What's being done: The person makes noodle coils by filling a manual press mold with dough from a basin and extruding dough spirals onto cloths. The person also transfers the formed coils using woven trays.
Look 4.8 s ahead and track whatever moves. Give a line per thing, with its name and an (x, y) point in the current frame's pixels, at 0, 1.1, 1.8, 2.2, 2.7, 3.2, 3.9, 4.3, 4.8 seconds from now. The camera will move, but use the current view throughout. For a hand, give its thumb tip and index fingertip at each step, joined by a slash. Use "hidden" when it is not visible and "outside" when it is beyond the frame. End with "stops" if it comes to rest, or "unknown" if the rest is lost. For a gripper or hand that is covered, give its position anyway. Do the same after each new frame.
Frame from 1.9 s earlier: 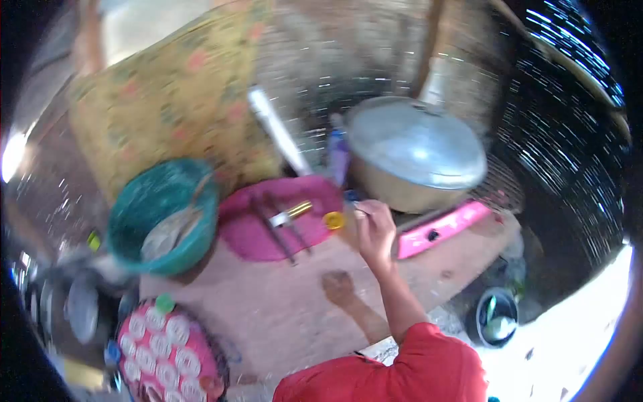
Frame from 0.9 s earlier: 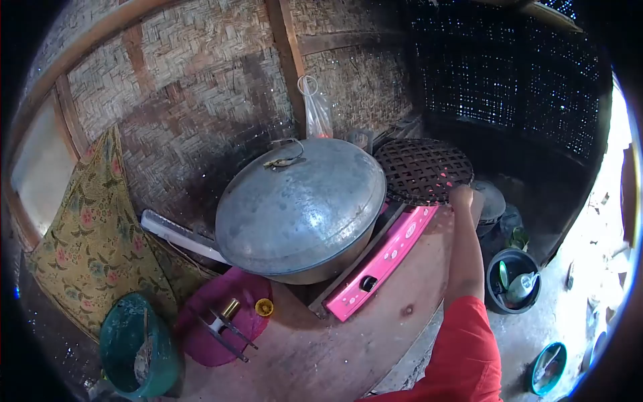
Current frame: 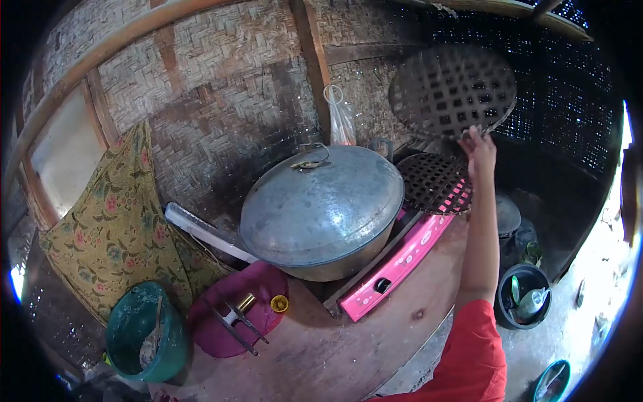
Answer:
round woven bamboo tray: (452, 92) outside outside outside stops
wooden noodle press with brass mold: (233, 317) (233, 317) (233, 317) (233, 317) (232, 316) (212, 295) (261, 283) (283, 286) (292, 280)
pink mesh cloth: (236, 310) (236, 310) (236, 310) (236, 310) (236, 310) (233, 315) (241, 338) (277, 367) (202, 314)
right hand: (473, 130)/(472, 128) outside outside outside (240, 345)/(235, 315) (229, 332)/(226, 308) (281, 355)/(271, 320) (319, 361)/(298, 326) (326, 369)/(309, 331)

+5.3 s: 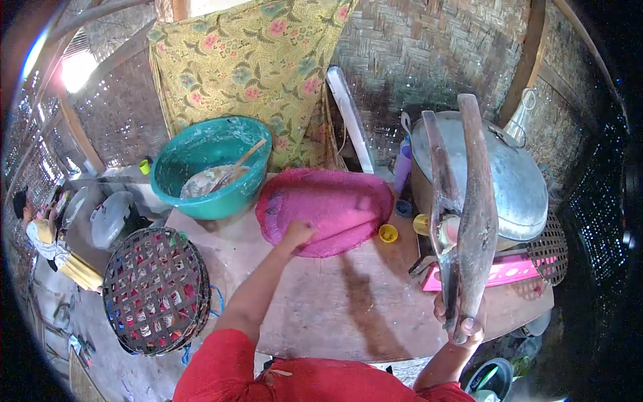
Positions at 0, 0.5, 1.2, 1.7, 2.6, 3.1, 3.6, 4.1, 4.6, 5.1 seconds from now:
wooden noodle press with brass mold: (461, 230) (453, 217) (471, 228) (448, 257) (307, 301) (302, 301) (305, 301) (294, 305) (292, 296) (329, 311)
pink mesh cloth: (325, 214) (323, 180) (316, 193) (341, 292) stops
left hand: (315, 229)/(311, 231) (296, 161)/(300, 157) (319, 235)/(326, 226) (342, 339)/(347, 332) (252, 244)/(273, 247) (241, 246)/(257, 249) (241, 245)/(256, 248) (230, 246)/(235, 254) (218, 247)/(222, 255) (263, 244)/(282, 255)
right hand: (468, 323)/(448, 275) (463, 312)/(445, 263) (472, 324)/(453, 276) (453, 352)/(438, 302) (347, 303)/(341, 327) (341, 302)/(347, 332) (341, 305)/(350, 330) (331, 293)/(313, 318) (299, 336)/(296, 326) (374, 313)/(364, 340)

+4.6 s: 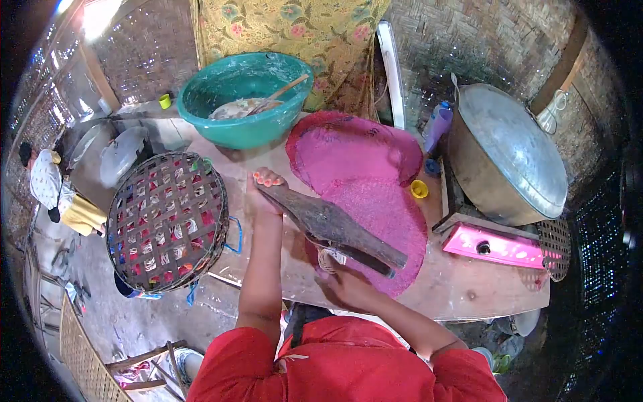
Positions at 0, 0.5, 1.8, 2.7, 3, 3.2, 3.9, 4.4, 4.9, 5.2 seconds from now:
wooden noodle press with brass mold: (330, 227) (374, 243) (388, 250) (365, 216) (366, 220) (369, 223) (377, 236) (411, 258) (414, 255) (427, 256)
left hand: (250, 170)/(255, 178) (302, 170)/(322, 183) (325, 183)/(332, 198) (261, 130)/(274, 156) (266, 132)/(278, 158) (270, 132)/(281, 159) (283, 137)/(299, 164) (357, 186)/(371, 201) (355, 175)/(367, 194) (369, 182)/(380, 199)
right hand: (326, 276)/(321, 266) (412, 254)/(395, 285) (428, 247)/(392, 263) (369, 251)/(369, 245) (371, 253)/(370, 244) (365, 257)/(367, 245) (415, 259)/(398, 262) (439, 268)/(428, 298) (445, 264)/(441, 303) (454, 268)/(453, 305)

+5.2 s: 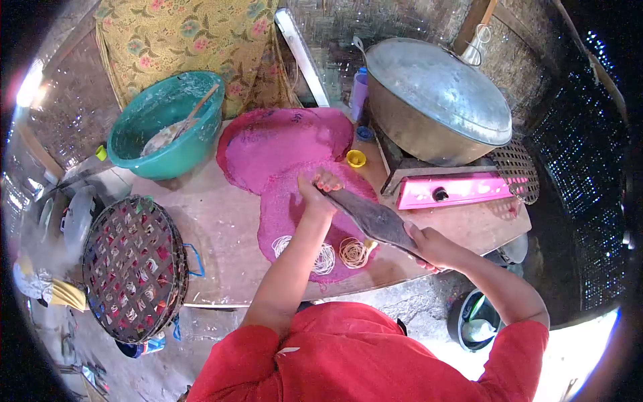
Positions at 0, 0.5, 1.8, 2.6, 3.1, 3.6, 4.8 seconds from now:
wooden noodle press with brass mold: (376, 221) (357, 221) (324, 200) (121, 168) (95, 129) (110, 100) (116, 80)
wooden-handled spatula: (194, 113) (194, 113) (194, 113) (194, 113) (194, 113) (181, 126) (151, 64)
left hand: (298, 168)/(312, 181) (284, 162)/(292, 178) (281, 169)/(308, 158) (166, 195)/(172, 191) (96, 117)/(95, 110) (119, 91)/(115, 90) (114, 79)/(109, 74)
right hand: (407, 225)/(421, 261) (395, 213)/(375, 246) (388, 241)/(381, 244) (65, 137)/(46, 102) (203, 27)/(200, 27) (194, 109)/(190, 111) (164, 58)/(167, 63)

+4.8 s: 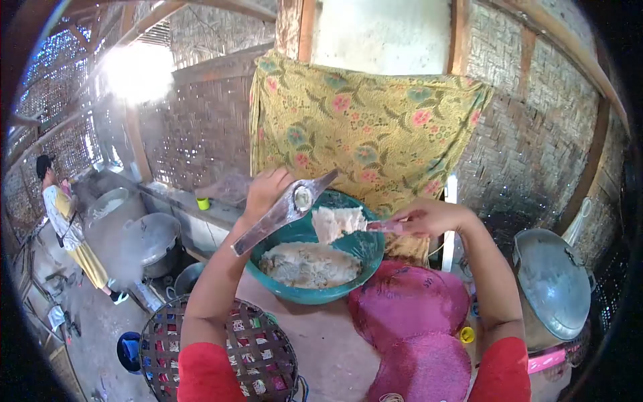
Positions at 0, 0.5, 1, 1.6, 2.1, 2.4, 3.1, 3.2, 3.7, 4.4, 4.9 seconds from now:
wooden noodle press with brass mold: (300, 198) (307, 205) (311, 204) (313, 203) (294, 202) (274, 190) (239, 174) (264, 209) (447, 365) (479, 398) (433, 361)
wooden-handled spatula: (370, 225) (338, 207) (343, 204) (346, 206) (336, 206) (346, 203) (363, 273) stops
left hand: (297, 195)/(294, 184) (310, 210)/(304, 194) (307, 210)/(305, 188) (306, 209)/(304, 187) (294, 204)/(290, 191) (288, 198)/(282, 187) (262, 184)/(257, 167) (276, 202)/(274, 191) (427, 358)/(432, 344) outside/(472, 377) (377, 311)/(400, 311)
right hand: (393, 233)/(384, 231) (346, 221)/(344, 214) (352, 214)/(348, 207) (357, 214)/(353, 209) (355, 215)/(350, 209) (363, 220)/(362, 216) (346, 265)/(338, 257) (372, 274)/(332, 271) (514, 362)/(506, 336) outside (463, 372)/(443, 386)

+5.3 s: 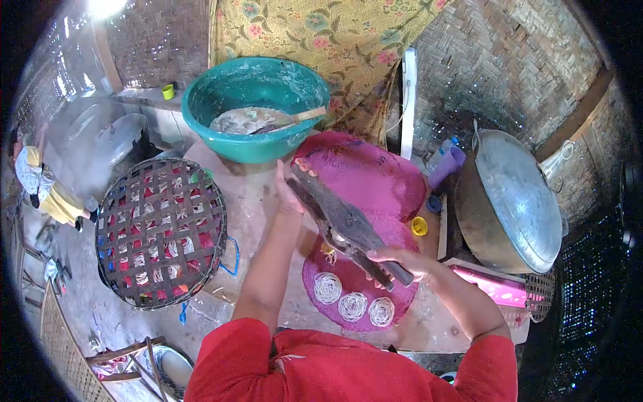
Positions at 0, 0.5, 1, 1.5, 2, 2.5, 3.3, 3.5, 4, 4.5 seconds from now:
wooden noodle press with brass mold: (344, 225) (347, 229) (348, 232) (372, 229) (371, 227) (374, 221) (192, 227) (195, 228) (197, 226) (204, 227)
left hand: (278, 161)/(297, 166) (278, 154)/(295, 160) (279, 159)/(294, 166) (324, 177)/(339, 186) (346, 228)/(349, 236) (335, 244)/(332, 223) (225, 236)/(215, 229) (227, 238)/(217, 229) (230, 235)/(217, 225) (239, 237)/(224, 227)
right hand: (372, 253)/(369, 270) (381, 256)/(377, 272) (378, 260)/(375, 274) (398, 260)/(394, 270) (394, 260)/(391, 266) (394, 261)/(387, 259) (353, 259)/(352, 257) (351, 254)/(348, 252) (346, 241)/(347, 239) (348, 250)/(347, 248)

